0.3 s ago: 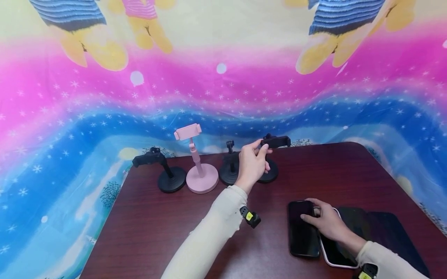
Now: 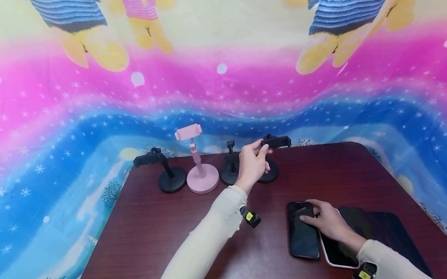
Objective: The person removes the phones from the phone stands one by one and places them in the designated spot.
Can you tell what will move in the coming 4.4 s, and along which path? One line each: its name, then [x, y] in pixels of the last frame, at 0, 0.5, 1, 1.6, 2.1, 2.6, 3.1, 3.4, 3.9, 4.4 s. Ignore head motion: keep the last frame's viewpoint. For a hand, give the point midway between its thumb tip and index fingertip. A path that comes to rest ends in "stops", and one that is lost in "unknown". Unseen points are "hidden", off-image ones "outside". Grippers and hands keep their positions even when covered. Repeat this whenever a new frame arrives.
left hand: [268, 140] [268, 140] [268, 140] [268, 140] [268, 141] [266, 144] [267, 151] [266, 157] [262, 167] [255, 177]
right hand: [305, 208] [305, 211] [304, 212] [305, 214] [305, 215] [303, 208] [300, 201] [296, 200] [289, 198] [283, 200]

